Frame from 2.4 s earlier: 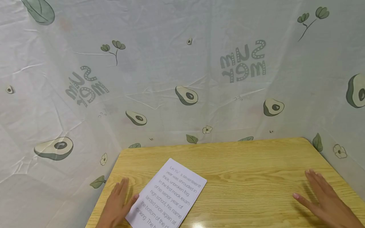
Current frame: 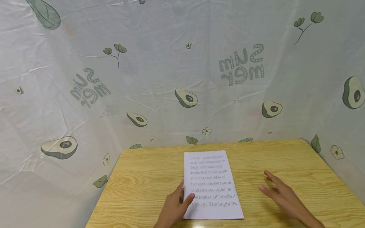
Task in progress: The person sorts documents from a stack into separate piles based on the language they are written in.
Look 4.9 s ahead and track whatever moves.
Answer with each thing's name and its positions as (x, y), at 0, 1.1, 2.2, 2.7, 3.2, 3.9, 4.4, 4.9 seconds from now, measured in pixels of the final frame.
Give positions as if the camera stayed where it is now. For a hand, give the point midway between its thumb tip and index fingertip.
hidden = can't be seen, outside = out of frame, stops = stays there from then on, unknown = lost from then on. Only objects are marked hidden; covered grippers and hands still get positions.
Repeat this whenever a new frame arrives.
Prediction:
stack of printed papers: (210, 183) (217, 179) stops
sheet with English text: (210, 183) (217, 179) stops
left hand: (194, 187) (201, 169) (198, 167) (198, 169) (199, 172) (201, 171) (198, 171) (197, 170)
right hand: (266, 177) (238, 171) (240, 170) (240, 172) (240, 173) (238, 173) (240, 172) (241, 171)

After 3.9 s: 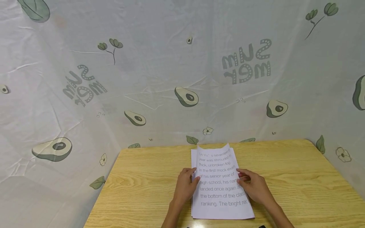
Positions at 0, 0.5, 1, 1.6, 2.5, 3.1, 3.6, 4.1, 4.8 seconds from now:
sheet with English text: (218, 181) (218, 180) (218, 180) (218, 177) (236, 175) (251, 176) (261, 178) (268, 178) (272, 180)
left hand: (201, 173) (199, 173) (197, 172) (196, 171) (212, 171) (227, 170) (237, 170) (244, 171) (248, 172)
right hand: (241, 175) (242, 175) (244, 174) (245, 173) (263, 172) (279, 174) unknown

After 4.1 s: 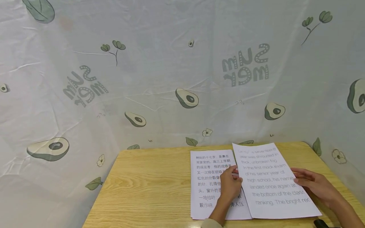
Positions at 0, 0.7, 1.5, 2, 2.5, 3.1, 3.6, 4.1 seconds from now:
left hand: (243, 172) (247, 173) (237, 168) (212, 167) (195, 168) (197, 177) (198, 175) (198, 174)
right hand: (292, 174) (298, 175) (295, 174) (264, 172) (247, 171) (243, 176) stops

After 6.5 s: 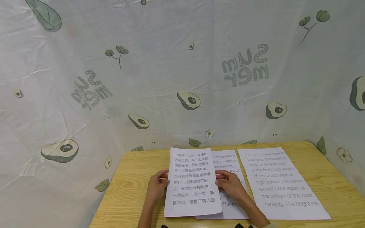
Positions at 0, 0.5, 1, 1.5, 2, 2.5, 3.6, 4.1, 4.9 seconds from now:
sheet with Chinese text: (192, 181) (179, 183) (171, 184) (168, 187) stops
left hand: (172, 176) (161, 178) (153, 180) (149, 181) (149, 182) (153, 178) (195, 171) (199, 173) (201, 174)
right hand: (219, 177) (206, 178) (197, 180) (193, 181) (192, 182) (201, 180) (244, 173) (246, 176) (244, 176)

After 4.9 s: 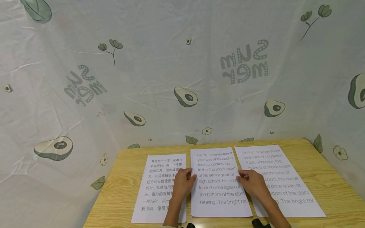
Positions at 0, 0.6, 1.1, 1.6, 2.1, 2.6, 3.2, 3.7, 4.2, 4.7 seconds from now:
sheet with English text: (217, 181) (217, 180) (217, 180) (216, 178) (218, 177) (227, 177) (247, 177) (259, 179) (267, 179) (272, 180)
left hand: (198, 172) (199, 171) (197, 171) (195, 170) (196, 170) (204, 170) (222, 170) (235, 172) (243, 172) (248, 171)
right hand: (241, 174) (239, 174) (241, 173) (241, 171) (243, 171) (253, 169) (273, 170) (283, 171) (293, 172) (300, 173)

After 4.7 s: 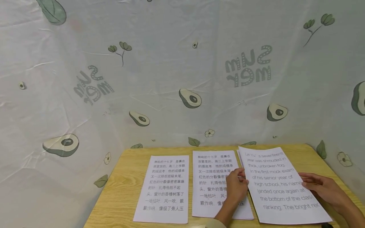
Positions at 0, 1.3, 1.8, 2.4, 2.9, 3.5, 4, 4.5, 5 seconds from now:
sheet with Chinese text: (218, 182) (218, 182) (218, 182) (218, 182) (218, 182) (220, 176) (218, 168) (219, 163) (221, 158)
left hand: (250, 174) (220, 171) (201, 171) (195, 172) (195, 173) (197, 175) (198, 176) stops
right hand: (303, 178) (273, 178) (249, 176) (241, 177) stops

